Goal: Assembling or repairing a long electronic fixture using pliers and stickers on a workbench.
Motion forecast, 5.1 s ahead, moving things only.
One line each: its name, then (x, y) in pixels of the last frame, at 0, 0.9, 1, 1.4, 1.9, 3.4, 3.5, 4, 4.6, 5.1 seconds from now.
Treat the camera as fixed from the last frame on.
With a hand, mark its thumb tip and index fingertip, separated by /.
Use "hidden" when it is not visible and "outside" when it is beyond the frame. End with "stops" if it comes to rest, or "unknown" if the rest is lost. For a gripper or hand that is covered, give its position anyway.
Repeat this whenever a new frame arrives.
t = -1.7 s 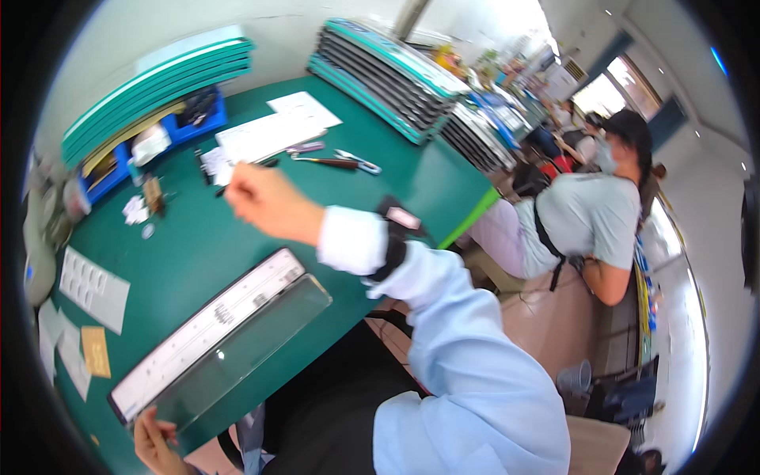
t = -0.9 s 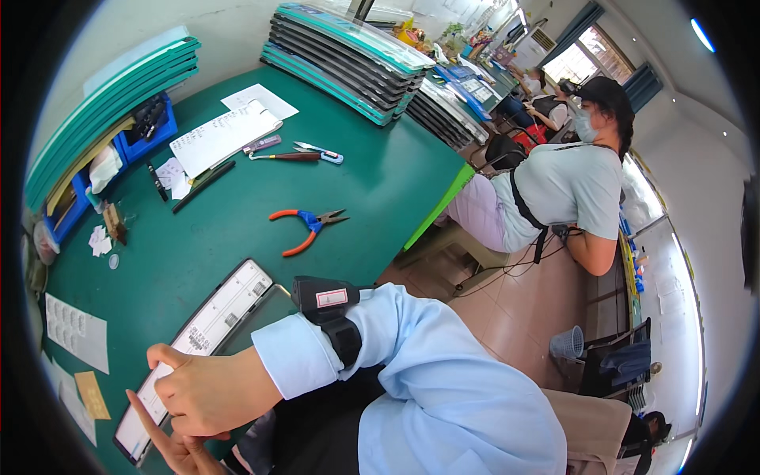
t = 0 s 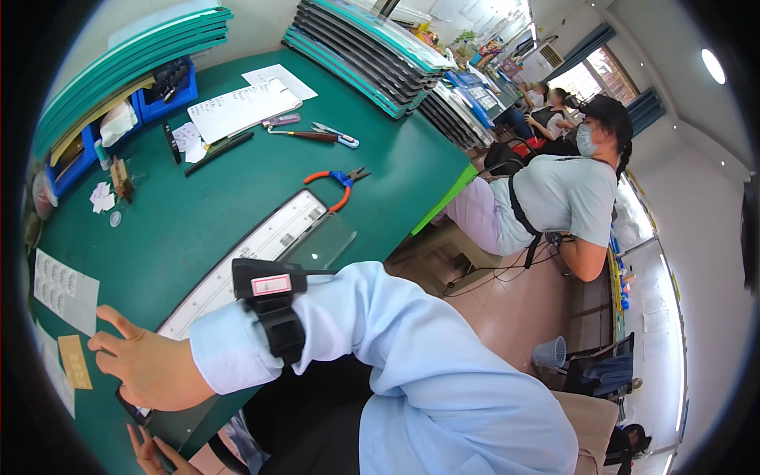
long black case with white insert and clear lid: (243, 279) (243, 277) (243, 277) (243, 278) (243, 275) (262, 273) (256, 275) (216, 332) (215, 330) (232, 323)
left hand: (150, 434)/(139, 435) (135, 410)/(140, 403) (135, 409)/(140, 403) (137, 413)/(141, 405) (147, 430)/(130, 428) (157, 419)/(152, 393) (155, 417)/(153, 394) (180, 418)/(166, 419) (175, 417)/(164, 420) (176, 417)/(160, 394)
right hand: (144, 391)/(143, 382) (146, 407)/(148, 402) (147, 409)/(149, 403) (150, 415)/(150, 412) (142, 385)/(144, 387) (146, 383)/(138, 373) (145, 384)/(132, 374) (159, 369)/(161, 376) (162, 377)/(169, 382) (166, 385)/(167, 385)

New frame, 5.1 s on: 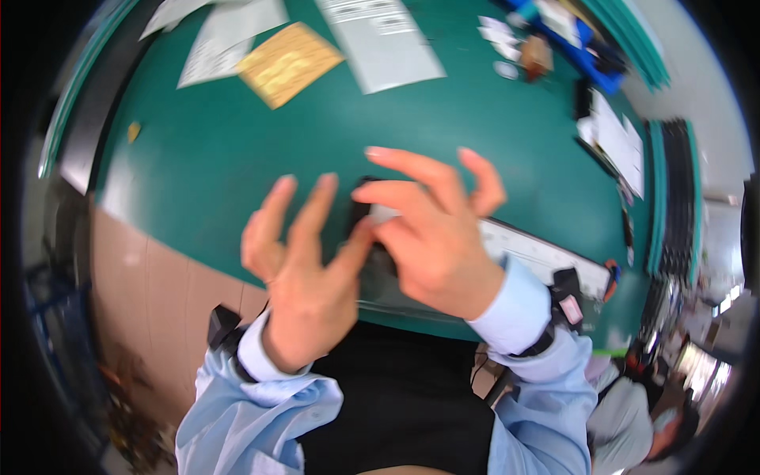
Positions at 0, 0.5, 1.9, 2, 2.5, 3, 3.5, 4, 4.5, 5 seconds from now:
long black case with white insert and clear lid: (481, 261) (443, 253) stops
orange and blue pliers: (610, 280) (610, 280) (610, 280) (610, 280) (610, 280) (610, 280) (610, 280) (627, 266) (606, 290) (590, 288)
thin fishing line with hooks: hidden hidden (556, 195) (549, 195) (548, 192) (533, 264) (548, 268) (565, 272) (583, 276) (570, 265)
left hand: (338, 256)/(362, 226) (210, 211)/(241, 174) (203, 193)/(228, 172) (201, 200)/(225, 179) (205, 201)/(229, 172) (496, 306)/(525, 259) (485, 325)/(527, 263) (480, 315)/(524, 253) (493, 328)/(528, 262) (484, 335)/(526, 265)
right hand: (388, 234)/(393, 238) (607, 217)/(611, 215) (555, 201)/(562, 199) (541, 201)/(550, 196) (541, 190)/(550, 190) (531, 262)/(544, 257) (586, 292)/(608, 252) (608, 264)/(627, 243) (653, 307)/(650, 270) (640, 349)/(642, 283)

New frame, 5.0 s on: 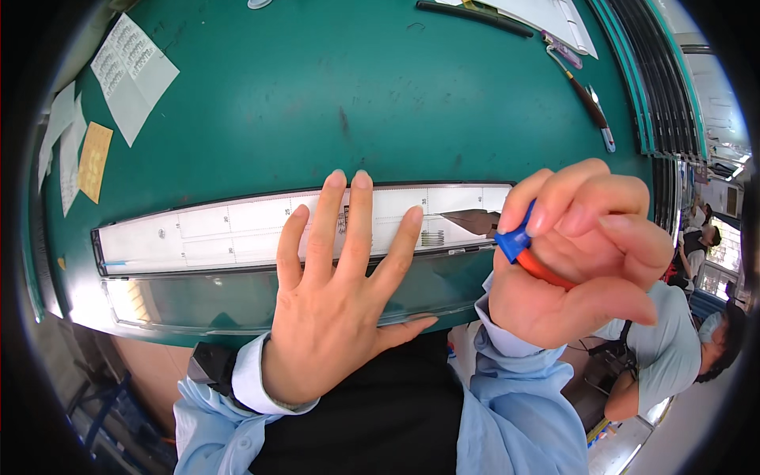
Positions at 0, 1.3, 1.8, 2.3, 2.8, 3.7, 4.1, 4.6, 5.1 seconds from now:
long black case with white insert and clear lid: (303, 247) (303, 247) (303, 247) (303, 247) (303, 247) (303, 247) (303, 247) (265, 245) (282, 243)
orange and blue pliers: (513, 240) (510, 249) (507, 248) (511, 253) hidden hidden hidden hidden (574, 242)
thin fishing line with hooks: (437, 214) (438, 223) (434, 224) (441, 226) (422, 112) (403, 32) (428, 37) (443, 208) (450, 212)
left hand: (404, 320)/(415, 217) (417, 324)/(418, 231) (414, 325)/(413, 230) (412, 321)/(412, 228) (419, 311)/(385, 220) unknown
right hand: (644, 352)/(628, 216) (641, 369)/(622, 239) (647, 356)/(612, 240) (635, 361)/(600, 245) (476, 32)/(467, 24) (419, 30)/(423, 25) (439, 38)/(451, 33) (460, 201)/(467, 188) (653, 225)/(633, 162)

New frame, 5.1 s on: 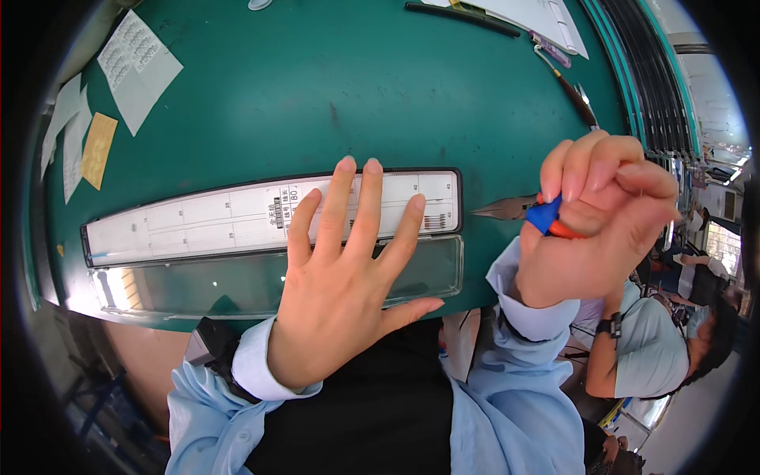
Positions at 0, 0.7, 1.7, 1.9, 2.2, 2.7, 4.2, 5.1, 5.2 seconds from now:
long black case with white insert and clear lid: (271, 233) (270, 169) stops
orange and blue pliers: (544, 215) (516, 231) (510, 232) (508, 230) (507, 230) hidden (568, 209) stops
thin fishing line with hooks: hidden hidden hidden hidden hidden hidden (622, 260) (652, 331) (657, 349)
left hand: (424, 303)/(417, 208) (425, 311)/(422, 217) (428, 309)/(408, 214) (429, 310)/(411, 213) (430, 309)/(413, 213) (368, 334)/(377, 288) unknown
right hand: (632, 203)/(608, 141) (645, 317)/(603, 209) (646, 295)/(597, 195) (647, 298)/(593, 199) (641, 307)/(589, 207) (547, 186)/(579, 153) (613, 261)/(616, 266) (672, 343)/(671, 338) unknown

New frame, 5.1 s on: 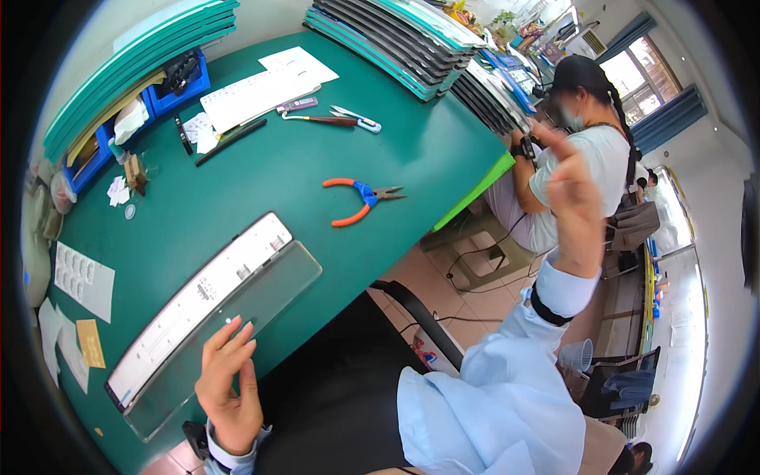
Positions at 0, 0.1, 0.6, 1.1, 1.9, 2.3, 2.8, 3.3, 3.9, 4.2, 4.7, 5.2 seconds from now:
long black case with white insert and clear lid: (204, 311) (204, 311) (204, 311) (204, 311) (204, 311) (197, 312) (237, 294) (229, 307) (230, 314) (226, 341) stops
thin fishing line with hooks: (513, 200) (516, 207) (545, 382) (301, 392) (219, 369) (189, 383) (165, 393) (165, 395) (175, 336) (188, 294) (218, 226) (210, 231)
left hand: (248, 359)/(257, 341) (250, 365)/(260, 344) (277, 355)/(323, 323) (174, 404)/(190, 409) (216, 375)/(227, 374) (150, 416)/(137, 421) (176, 407)/(168, 409) (175, 407)/(166, 412) (176, 410)/(160, 389) (144, 436)/(136, 415) stops
right hand: (548, 186)/(550, 183) (654, 208)/(637, 191) unknown

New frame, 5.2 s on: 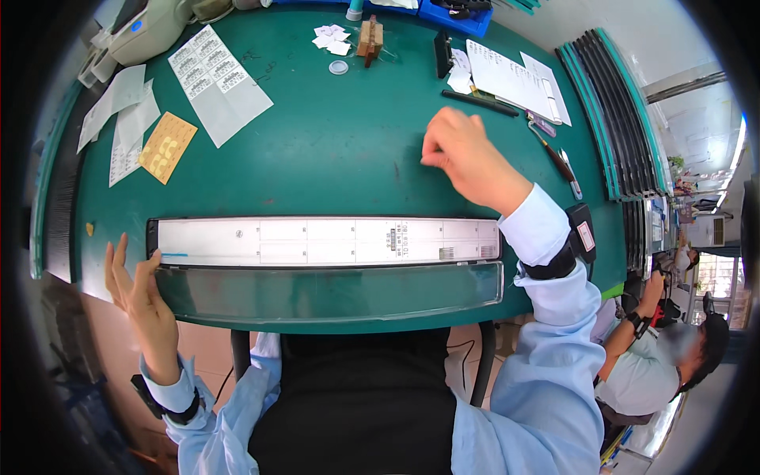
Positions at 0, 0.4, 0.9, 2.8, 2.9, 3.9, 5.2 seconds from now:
orange and blue pliers: (552, 241) (552, 241) (552, 241) (488, 240) stops
thin fishing line with hooks: (422, 163) (442, 230) hidden (423, 193) (423, 193) stops
left hand: (140, 279)/(150, 258) (304, 295)/(307, 239) (428, 297)/(428, 238) (424, 329)/(436, 250) (424, 329)/(436, 250) unknown
right hand: (429, 160)/(431, 156) (450, 225)/(454, 216) (474, 241)/(489, 203) (585, 293)/(545, 221) (585, 295)/(546, 223) (574, 294)/(532, 215) (579, 289)/(536, 231)

